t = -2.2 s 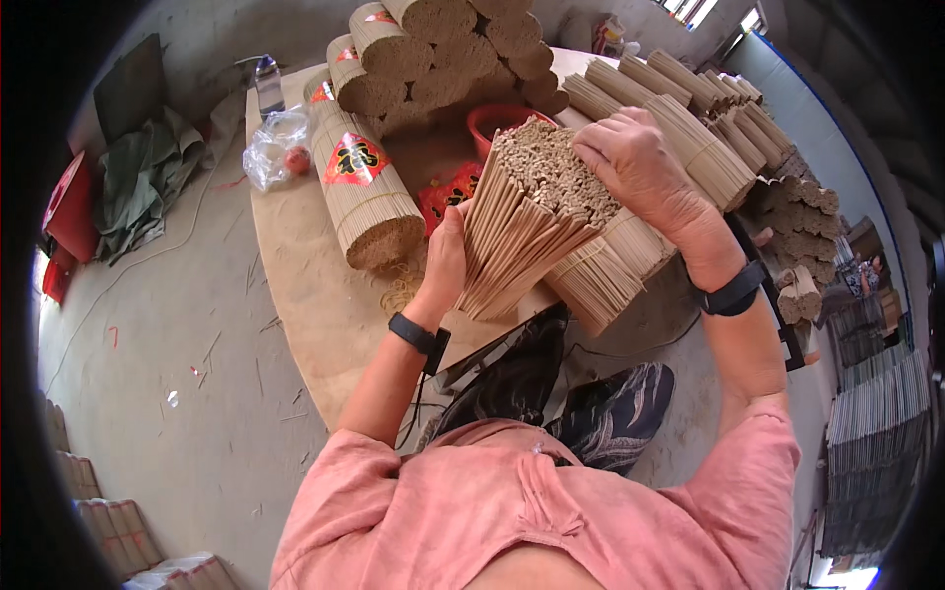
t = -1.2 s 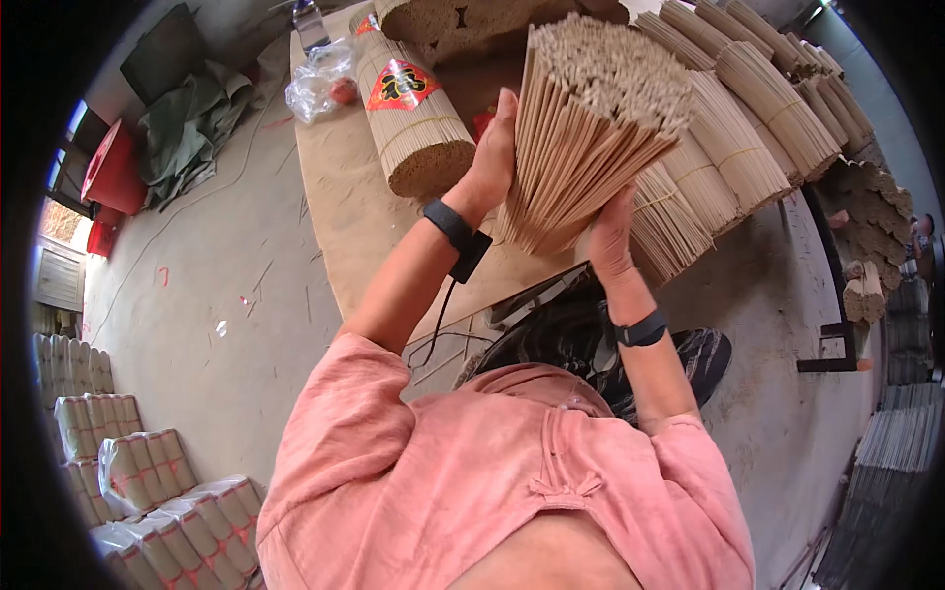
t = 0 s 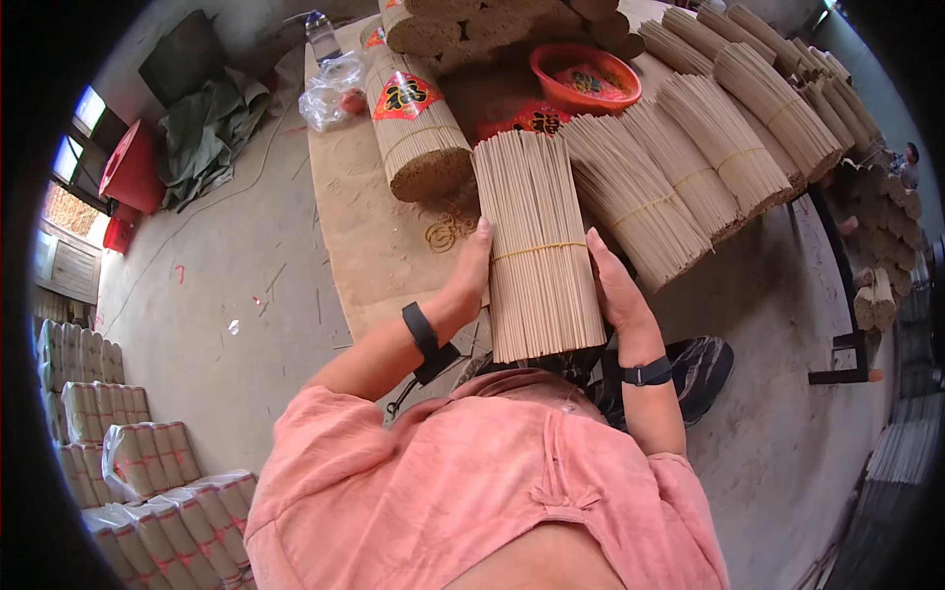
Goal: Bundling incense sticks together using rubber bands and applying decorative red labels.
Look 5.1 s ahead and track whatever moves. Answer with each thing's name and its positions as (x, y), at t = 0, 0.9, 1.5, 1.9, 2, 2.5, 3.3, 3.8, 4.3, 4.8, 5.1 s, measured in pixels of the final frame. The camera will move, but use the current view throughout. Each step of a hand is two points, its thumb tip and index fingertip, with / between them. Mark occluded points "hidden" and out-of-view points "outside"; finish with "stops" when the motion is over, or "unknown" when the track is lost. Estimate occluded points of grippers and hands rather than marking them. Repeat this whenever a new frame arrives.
thick rubber-banded incense bundle: (537, 248) (535, 236) (539, 227) (539, 227) (546, 223) (542, 249) stops
loosely banded incense bundle: (638, 204) (638, 204) (638, 204) (638, 204) (638, 204) (638, 204) (638, 204) (678, 209) (688, 216) (674, 198) (677, 200)
rubber-banded incense bundle: (778, 106) (778, 106) (778, 106) (778, 106) (778, 106) (778, 106) (778, 106) (778, 106) (787, 126) (781, 111) (783, 114)
rubber-banded incense bundle: (765, 140) (765, 140) (765, 140) (765, 140) (765, 140) (765, 140) (765, 140) (765, 140) (769, 164) (765, 149) (764, 150)
left hand: (490, 217)/(515, 228) (496, 216)/(511, 225) (514, 221)/(518, 219) (515, 220)/(517, 216) (519, 216)/(524, 214) (492, 208)/(479, 190) (614, 190)/(581, 203) (590, 177)/(571, 205) (626, 173)/(608, 202) (632, 168)/(607, 198) (643, 166)/(621, 185)
right hand: (593, 232)/(562, 233) (577, 229)/(577, 222) (569, 233)/(566, 222) (576, 235)/(567, 228) (578, 230)/(570, 223) (655, 238)/(652, 233) (732, 225)/(739, 221) (750, 244)/(739, 248) (737, 233)/(718, 220) (757, 216)/(728, 205) (750, 210)/(724, 203)

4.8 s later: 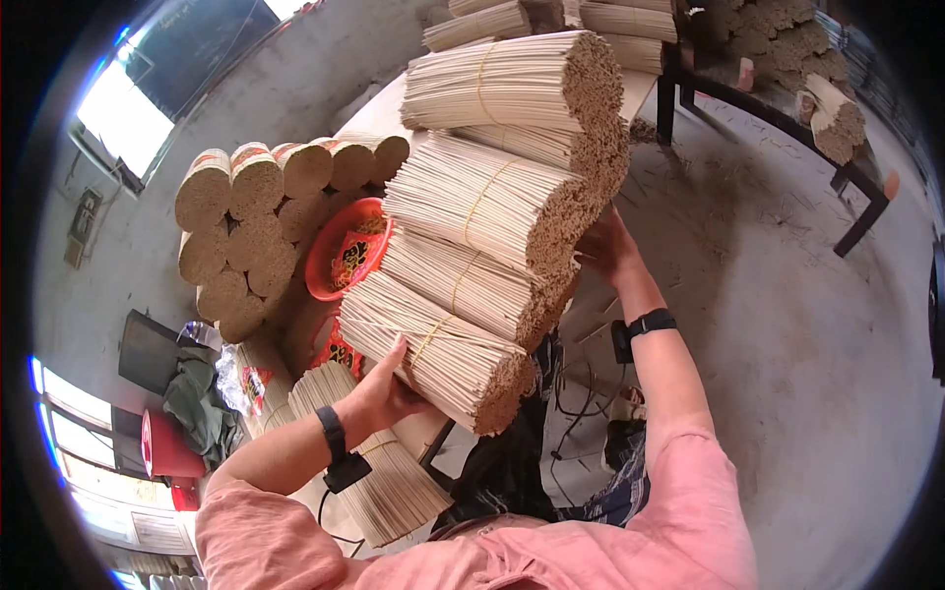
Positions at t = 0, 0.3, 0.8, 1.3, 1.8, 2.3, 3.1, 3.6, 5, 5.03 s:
thick rubber-banded incense bundle: (375, 457) (375, 457) (375, 457) (375, 457) (375, 457) (375, 457) (363, 451) (388, 413) (420, 380) (423, 378)
loosely banded incense bundle: (436, 351) (438, 352) (443, 338) (478, 267) (502, 237) (470, 255) stops
rubber-banded incense bundle: (472, 286) (470, 288) (471, 281) (498, 215) (521, 185) (510, 184) stops
rubber-banded incense bundle: (484, 204) (487, 205) (489, 203) (516, 151) (532, 130) (538, 124) stops
rubber-banded incense bundle: (505, 83) (509, 83) (512, 80) (525, 53) (541, 53) (542, 45) stops
rubber-banded incense bundle: (532, 146) (529, 149) (533, 146) (549, 102) (563, 86) (569, 81) stops
left hand: (402, 338)/(427, 360) (400, 336)/(422, 345) (408, 325)/(431, 332) (468, 242)/(485, 254) (488, 216)/(489, 241) (254, 360)/(297, 349) (343, 460)/(365, 449) (373, 425)/(373, 391) (427, 409)/(380, 375) (427, 407)/(383, 374)
right hand: (615, 206)/(584, 220) (602, 208)/(579, 220) (599, 205)/(585, 208) (632, 153)/(607, 159) (666, 232)/(651, 249) (508, 316)/(503, 322) (374, 442)/(391, 428) (410, 409)/(418, 381) (447, 404)/(482, 341) (448, 402)/(484, 340)

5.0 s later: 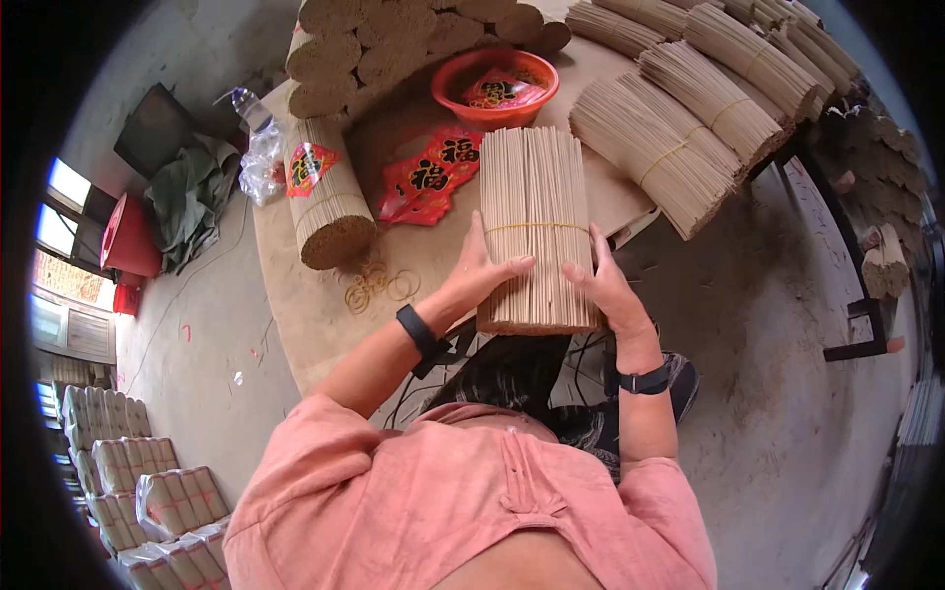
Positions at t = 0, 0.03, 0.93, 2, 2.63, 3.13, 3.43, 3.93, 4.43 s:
handful of incense sticks: hidden hidden hidden hidden hidden hidden (665, 155) (658, 144) (681, 170)
left hand: (531, 259)/(475, 208) (532, 257)/(477, 209) (614, 211)/(602, 181) (642, 212)/(662, 178) (642, 222)/(656, 185) (656, 227)/(683, 189) (663, 238)/(691, 198) (692, 253)/(726, 215) (693, 233)/(708, 214)
right hand: (563, 262)/(596, 226) (566, 260)/(598, 227) (687, 167)/(702, 167) (677, 199)/(698, 198) (675, 200)/(690, 197) (694, 191)/(700, 188) (702, 187)/(706, 183) (701, 189)/(708, 187) (726, 225)/(736, 225)

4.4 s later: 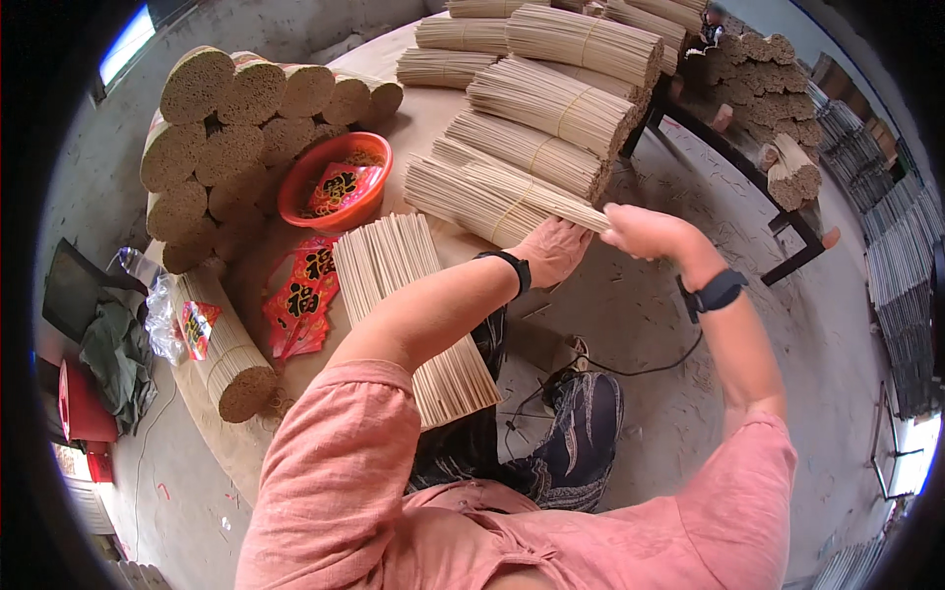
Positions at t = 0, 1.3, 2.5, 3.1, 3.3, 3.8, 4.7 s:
thick rubber-banded incense bundle: (413, 313) (413, 313) (414, 331) (409, 332) (405, 332) (393, 337) (413, 322)
handful of incense sticks: (540, 198) (490, 253) (498, 391) (477, 406) (471, 402) (432, 318) hidden
left hand: (575, 254)/(586, 227) (490, 154)/(497, 166) (415, 320)/(406, 306) (406, 284)/(404, 288) (412, 276)/(411, 271) (422, 301)/(414, 294) (366, 312)/(385, 303)
right hand: (605, 235)/(617, 229) (543, 369)/(539, 365) (504, 445)/(510, 447) (496, 467)/(503, 466) (488, 464)/(496, 465) (426, 339)/(439, 353) (454, 279)/(436, 278)

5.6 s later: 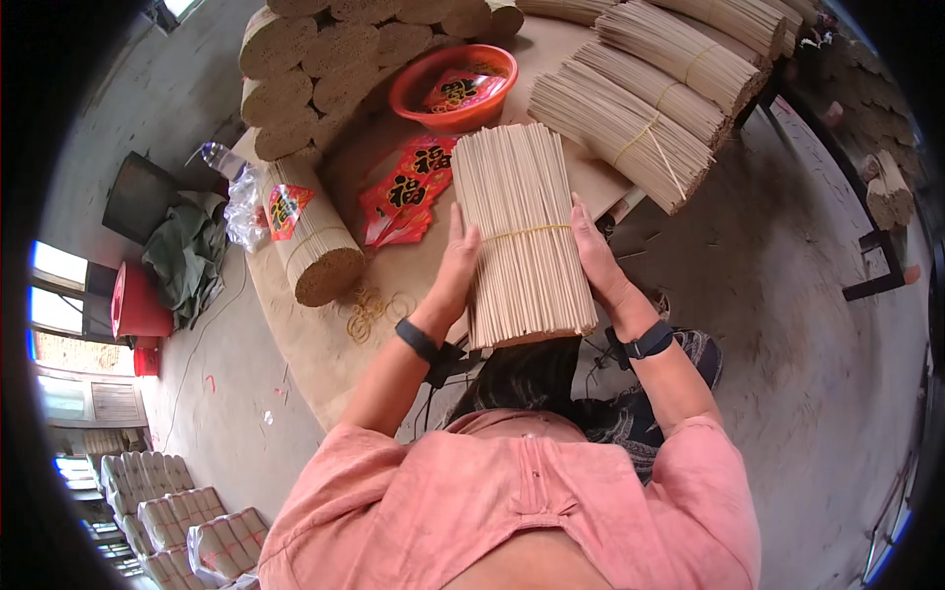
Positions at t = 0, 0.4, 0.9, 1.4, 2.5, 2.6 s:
left hand: (475, 222)/(455, 207) (471, 222)/(481, 211) (472, 222)/(482, 216) (489, 215)/(499, 213) stops

